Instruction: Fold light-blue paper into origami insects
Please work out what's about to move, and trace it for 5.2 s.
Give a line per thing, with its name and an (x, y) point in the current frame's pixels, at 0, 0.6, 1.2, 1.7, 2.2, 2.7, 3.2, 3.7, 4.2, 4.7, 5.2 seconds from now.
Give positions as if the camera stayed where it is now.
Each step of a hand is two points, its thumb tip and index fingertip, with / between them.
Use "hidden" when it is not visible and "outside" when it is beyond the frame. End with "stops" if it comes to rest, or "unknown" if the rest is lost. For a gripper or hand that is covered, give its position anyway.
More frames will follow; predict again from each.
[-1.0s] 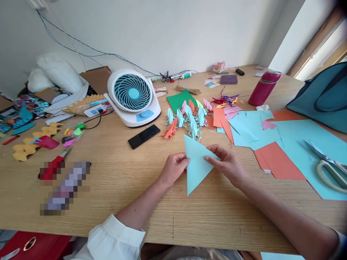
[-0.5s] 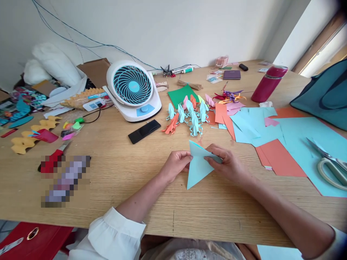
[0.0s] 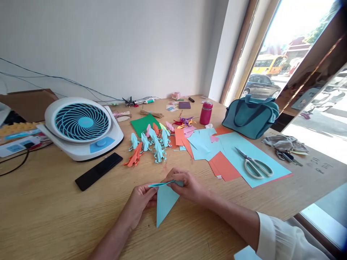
light-blue folded paper triangle: (165, 199) (165, 195) (160, 202) (160, 202) (154, 179) (159, 177) (163, 171) stops
left hand: (162, 189)/(164, 189) (161, 186)/(161, 192) (161, 186)/(161, 192) (162, 187)/(163, 189) (148, 173)/(149, 176) (152, 173)/(153, 175) (164, 182)/(162, 186) (165, 185)/(163, 190) stops
right hand: (170, 186)/(162, 189) (169, 185)/(163, 188) (173, 190)/(158, 195) (172, 193)/(158, 198) (161, 192)/(161, 199) (154, 204)/(161, 212) (159, 192)/(166, 200) (160, 191)/(165, 200) (159, 195)/(167, 197) stops

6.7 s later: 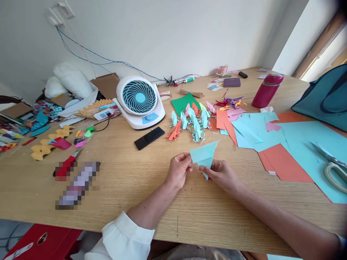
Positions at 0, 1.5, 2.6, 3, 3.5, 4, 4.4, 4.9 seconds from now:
light-blue folded paper triangle: (205, 155) (207, 156) (203, 160) (200, 160) (197, 159) (200, 162) (200, 162) (205, 171)
left hand: (198, 156)/(194, 158) (196, 155)/(193, 160) (206, 168)/(203, 165) (207, 170)/(204, 167) (201, 163)/(197, 162) (205, 167)/(200, 164) (205, 168)/(200, 165) (204, 176)/(202, 166)
right hand: (198, 168)/(206, 176) (200, 166)/(205, 173) (206, 172)/(210, 177) (203, 173)/(207, 179) (207, 165)/(212, 175) (211, 172)/(218, 177) (211, 172)/(216, 176) (224, 187)/(214, 185)

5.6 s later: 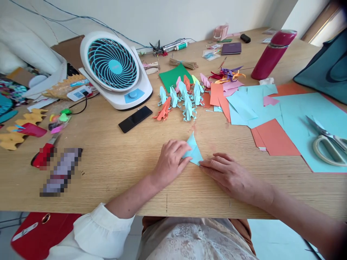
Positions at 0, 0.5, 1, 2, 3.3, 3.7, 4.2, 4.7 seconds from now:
left hand: (189, 158)/(191, 150) (177, 167)/(188, 159) (179, 172)/(190, 161) (182, 177)/(190, 161) (192, 187)/(193, 170) (188, 185)/(190, 170) (175, 174)/(183, 165) (174, 175)/(186, 169)
right hand: (211, 174)/(200, 171) (212, 175)/(199, 172) (212, 176)/(199, 173) (203, 173)/(198, 172) (199, 171)/(190, 165) (198, 169)/(192, 168) stops

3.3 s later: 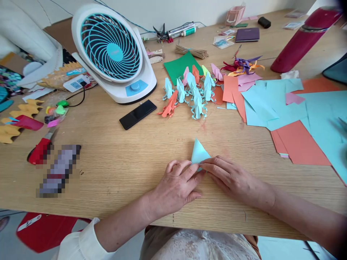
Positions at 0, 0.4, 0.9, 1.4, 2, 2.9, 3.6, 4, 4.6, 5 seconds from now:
light-blue folded paper triangle: (199, 155) (199, 156) (199, 157) (200, 156) (200, 157) (199, 157) (199, 156) (199, 156) (199, 157) (210, 155)
left hand: (202, 195)/(203, 175) (198, 194)/(200, 175) (182, 179)/(192, 170) (182, 181)/(195, 174) (182, 182)/(195, 172) (187, 192)/(195, 171) (185, 196)/(194, 168) (186, 195)/(198, 166) (189, 162)/(188, 156) (202, 158)/(196, 151)
right hand: (211, 178)/(200, 170) (210, 176)/(202, 174) (210, 177)/(200, 176) (211, 178)/(201, 174) (212, 179)/(201, 173) (215, 178)/(202, 170) (214, 178)/(202, 167) (212, 178)/(202, 165) (214, 178)/(202, 165) (221, 166)/(218, 155)

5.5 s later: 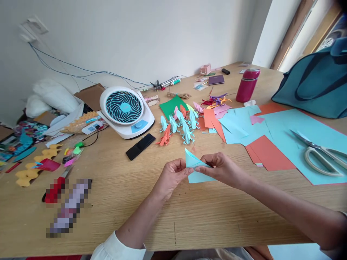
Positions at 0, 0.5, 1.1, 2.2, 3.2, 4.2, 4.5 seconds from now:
light-blue folded paper triangle: (196, 168) (193, 174) (195, 176) (194, 178) (196, 181) (196, 185) (196, 185)
right hand: (196, 170)/(207, 174) (193, 174)/(205, 179) (194, 174)/(201, 180) (194, 175)/(200, 181) (194, 174)/(198, 180) (193, 177)/(201, 183) (193, 178)/(202, 184)

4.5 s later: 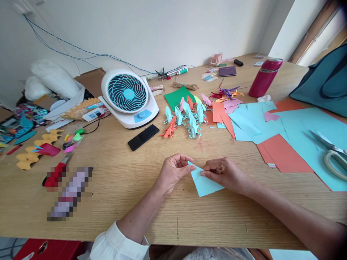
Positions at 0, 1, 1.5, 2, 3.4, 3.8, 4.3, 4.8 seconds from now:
light-blue folded paper triangle: (204, 181) (203, 181) (207, 174) (212, 176) (210, 176) (208, 162) (203, 157) (199, 164)
left hand: (200, 168)/(193, 163) (193, 158)/(192, 161) (202, 171)/(192, 177) (203, 171)/(196, 179) (199, 170)/(192, 177) (198, 164)/(193, 173) (196, 162)/(190, 171) (196, 162)/(187, 172)
right hand: (200, 174)/(209, 180) (201, 172)/(208, 180) (200, 169)/(204, 172) (200, 173)/(205, 171) (220, 145)/(214, 152) (205, 164)/(210, 173) (205, 165)/(215, 172) (201, 174)/(212, 180)

